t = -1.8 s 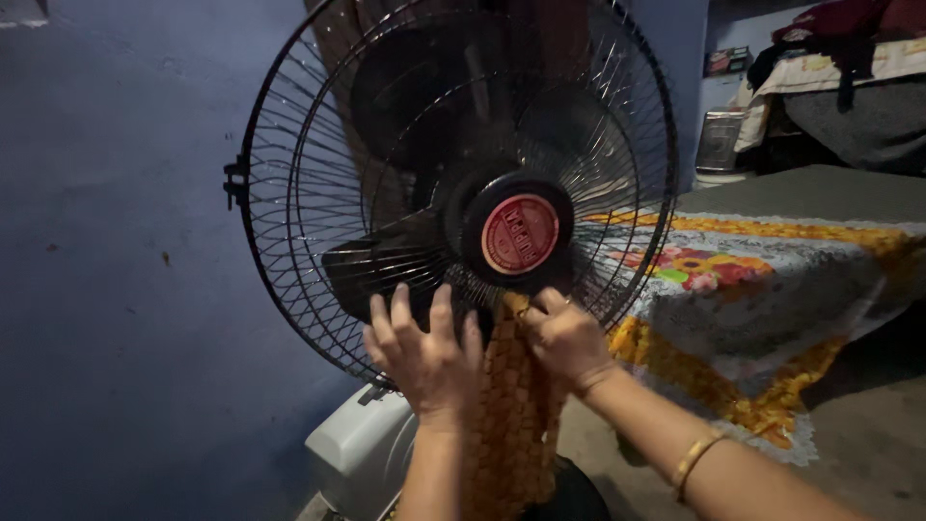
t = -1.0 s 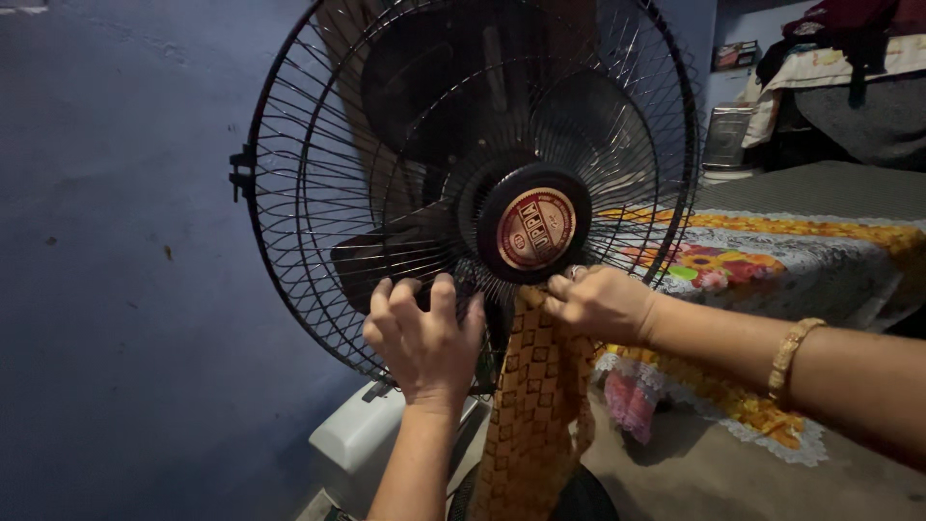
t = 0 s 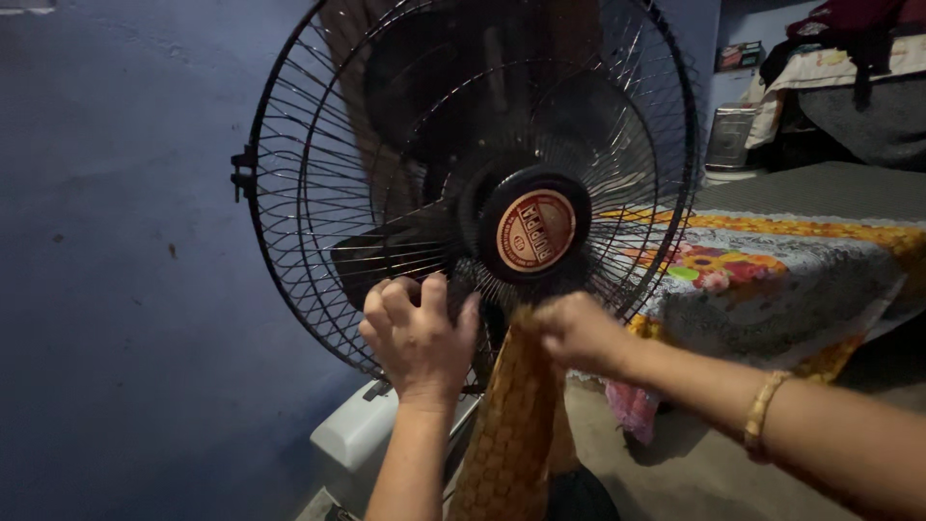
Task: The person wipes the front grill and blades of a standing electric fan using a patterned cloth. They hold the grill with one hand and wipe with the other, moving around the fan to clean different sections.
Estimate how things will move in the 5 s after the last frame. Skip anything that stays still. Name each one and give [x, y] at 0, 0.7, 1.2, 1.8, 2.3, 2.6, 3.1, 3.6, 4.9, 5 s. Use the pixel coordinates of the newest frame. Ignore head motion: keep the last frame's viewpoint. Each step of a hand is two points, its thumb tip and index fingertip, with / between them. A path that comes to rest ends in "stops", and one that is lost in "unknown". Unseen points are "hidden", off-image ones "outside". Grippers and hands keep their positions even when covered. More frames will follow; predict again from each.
yellow patterned cloth: [514, 420] [534, 406] [546, 407] [552, 401] [543, 407] [543, 412] [531, 426] [512, 409] stops
right hand: [548, 332]/[518, 325] [550, 311]/[540, 305] [561, 313]/[553, 306] [564, 316]/[557, 307] [547, 320]/[540, 311] [550, 339]/[531, 321] [562, 338]/[570, 353] [539, 316]/[536, 324] [521, 334]/[518, 317] [535, 330]/[531, 316]

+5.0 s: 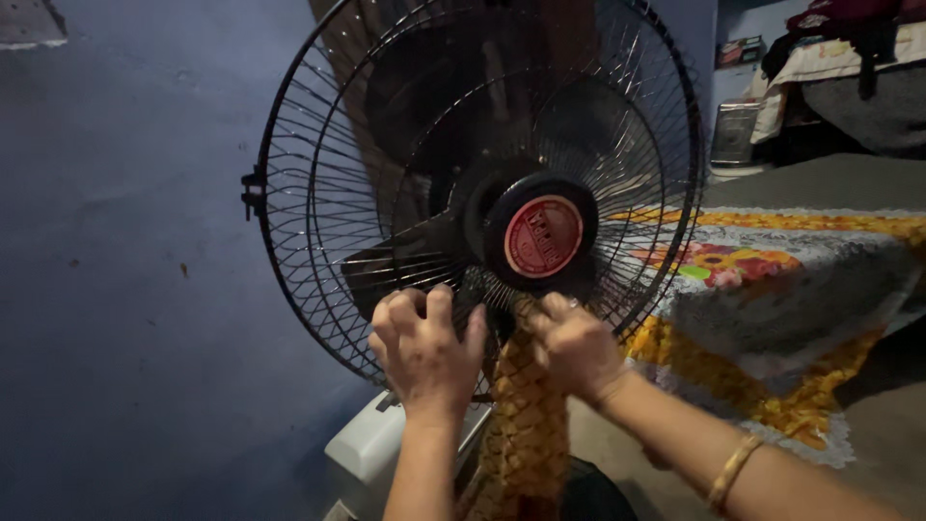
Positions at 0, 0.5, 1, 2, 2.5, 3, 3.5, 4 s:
yellow patterned cloth: [525, 420] [529, 410] [522, 414] [527, 401] [534, 403] [523, 414] [520, 416] [531, 405]
right hand: [544, 336]/[539, 322] [551, 317]/[526, 300] [538, 330]/[515, 306] [542, 326]/[519, 300] [548, 317]/[528, 300] [528, 325]/[504, 302] [520, 336]/[514, 329] [540, 328]/[521, 302]

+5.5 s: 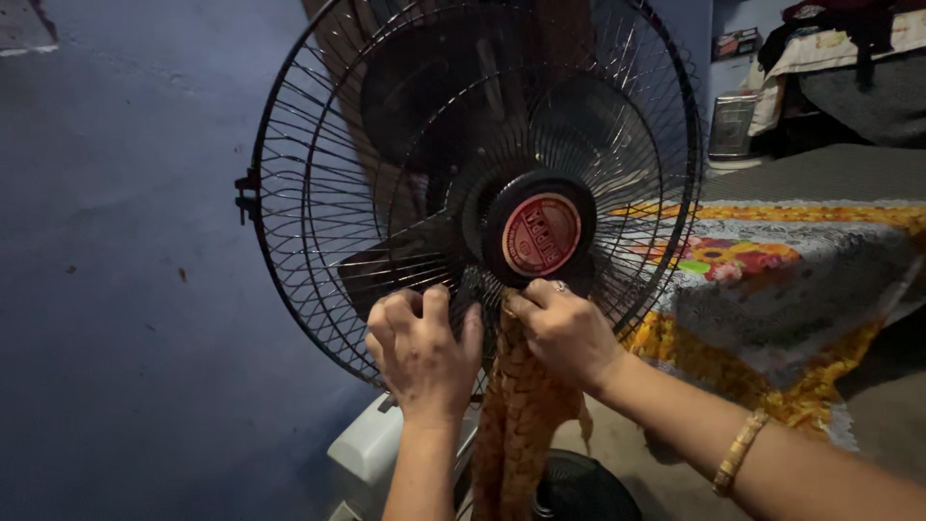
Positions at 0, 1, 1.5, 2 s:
right hand: [529, 318]/[513, 299] [523, 318]/[516, 296] [531, 321]/[510, 296] [506, 327]/[492, 302]

